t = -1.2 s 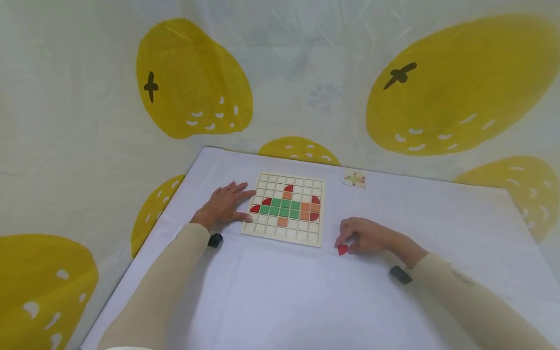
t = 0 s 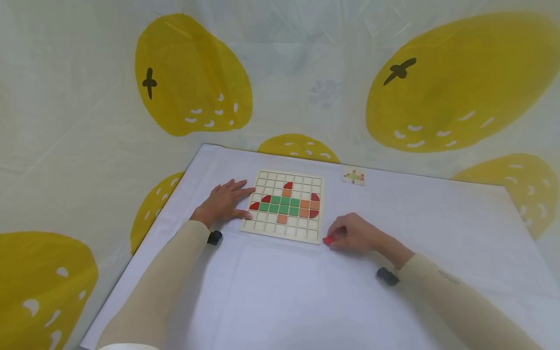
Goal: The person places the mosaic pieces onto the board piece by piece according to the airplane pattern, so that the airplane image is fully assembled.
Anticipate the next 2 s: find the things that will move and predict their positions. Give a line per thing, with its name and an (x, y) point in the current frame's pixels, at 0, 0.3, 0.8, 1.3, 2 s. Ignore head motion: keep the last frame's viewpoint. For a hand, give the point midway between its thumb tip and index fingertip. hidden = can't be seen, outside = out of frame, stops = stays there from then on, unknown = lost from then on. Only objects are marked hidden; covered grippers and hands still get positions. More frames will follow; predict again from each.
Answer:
red quarter-circle mosaic piece: (329, 240) (323, 240) (310, 238) (297, 232) (286, 226)
right hand: (333, 243) (326, 243) (314, 241) (301, 237) (289, 231)

